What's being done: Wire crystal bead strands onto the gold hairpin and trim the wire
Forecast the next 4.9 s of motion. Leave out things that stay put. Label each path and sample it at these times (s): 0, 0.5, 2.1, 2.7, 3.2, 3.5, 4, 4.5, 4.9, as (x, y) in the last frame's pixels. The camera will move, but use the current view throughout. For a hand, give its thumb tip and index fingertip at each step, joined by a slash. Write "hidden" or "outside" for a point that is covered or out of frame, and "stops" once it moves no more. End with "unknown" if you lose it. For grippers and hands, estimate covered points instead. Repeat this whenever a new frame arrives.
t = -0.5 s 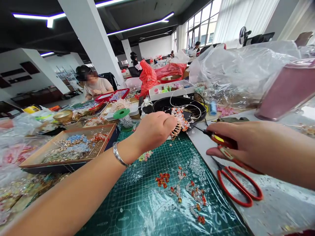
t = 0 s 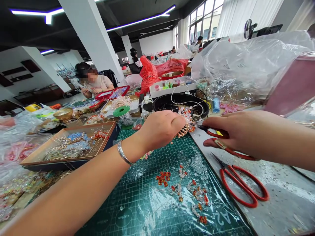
red pliers with wrapped handle: (220, 138) (218, 136) hidden hidden outside stops
orange and clear crystal bead strand: (182, 174) (182, 174) (182, 174) (181, 179) (176, 177) (200, 138) hidden hidden hidden
right hand: (202, 141)/(206, 128) (203, 138)/(206, 128) (224, 188)/(220, 184) (181, 186)/(181, 181) (181, 185)/(182, 186) unknown

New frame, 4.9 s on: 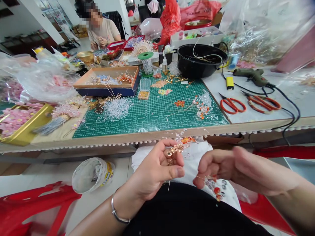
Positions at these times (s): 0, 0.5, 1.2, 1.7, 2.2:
gold hairpin with crystal beads: (177, 148) (172, 142) (171, 136) (171, 138) (168, 140)
orange and clear crystal bead strand: (216, 188) (219, 182) (204, 176) (195, 172) (194, 174)
left hand: (189, 174)/(176, 146) (180, 162)/(171, 141) (180, 151)/(173, 138) (180, 148)/(172, 142) (177, 149)/(168, 142)
right hand: (238, 149)/(203, 175) (193, 170)/(203, 176) (197, 155)/(202, 168) (186, 154)/(184, 169) (183, 151)/(185, 164)

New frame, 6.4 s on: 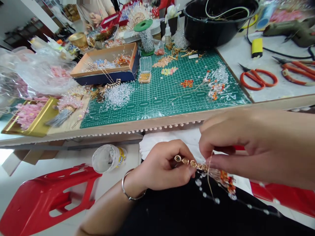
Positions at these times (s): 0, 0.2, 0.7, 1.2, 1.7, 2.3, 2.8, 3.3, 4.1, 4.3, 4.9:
gold hairpin with crystal beads: (199, 167) (192, 150) (188, 145) (185, 142) (181, 133) (177, 139) (176, 143) (176, 144) (176, 142) (176, 143) (177, 140)
orange and clear crystal bead strand: (226, 182) (217, 161) (204, 154) (202, 152) hidden hidden hidden hidden hidden hidden hidden
left hand: (198, 173)/(192, 169) (194, 152)/(188, 156) (190, 146)/(182, 148) (195, 152)/(185, 145) (179, 138)/(174, 140) (173, 147)/(169, 147) (173, 150)/(172, 152) (171, 152)/(173, 152) (173, 155)/(174, 151) (171, 152)/(174, 146) (180, 144)/(185, 142)
right hand: (205, 152)/(221, 161) (201, 143)/(212, 153) (193, 142)/(201, 150) (189, 142)/(198, 147) unknown

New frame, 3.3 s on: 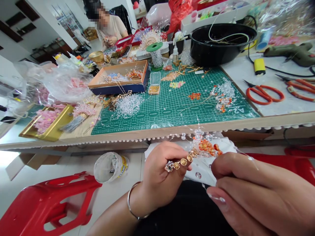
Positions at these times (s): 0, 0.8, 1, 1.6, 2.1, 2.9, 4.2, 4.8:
gold hairpin with crystal beads: (194, 153) (193, 152) (192, 153) (191, 150) (200, 161) (207, 182) (211, 187) (209, 181)
left hand: (188, 162)/(192, 161) (190, 165)/(192, 161) (187, 162)/(191, 155) (194, 154)/(199, 153) (196, 163)/(202, 164) (208, 187)/(207, 188) (201, 177)/(202, 186) (207, 186)/(196, 177)

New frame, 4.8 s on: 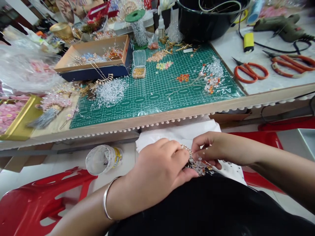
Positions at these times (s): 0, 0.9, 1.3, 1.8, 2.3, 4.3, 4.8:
gold hairpin with crystal beads: (196, 163) (194, 167) (191, 162) (192, 163) (194, 167) (200, 114) (200, 118)
left hand: (194, 168)/(184, 160) (181, 165)/(182, 169) (180, 159)/(178, 163) (177, 154)/(177, 155) (183, 159)/(182, 165) (199, 145)/(199, 139) (192, 128)/(193, 127)
right hand: (194, 159)/(196, 161) (199, 165)/(195, 164) (191, 163)/(194, 164) (191, 162)/(196, 164) (198, 163)/(193, 160) unknown

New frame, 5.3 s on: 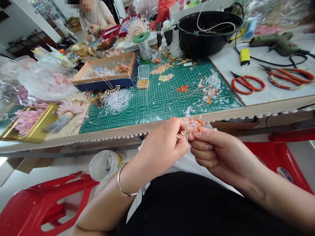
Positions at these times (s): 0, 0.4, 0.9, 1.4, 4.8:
gold hairpin with crystal beads: (190, 128) (189, 124) (186, 119) (190, 123) hidden
left hand: (181, 137)/(183, 134) (181, 131)/(184, 129) (181, 133)/(186, 123) (183, 144)/(192, 135) (163, 173)/(191, 133)
right hand: (193, 134)/(195, 143) (193, 131)/(198, 142) (187, 135)/(181, 135) (202, 134)/(214, 145) unknown

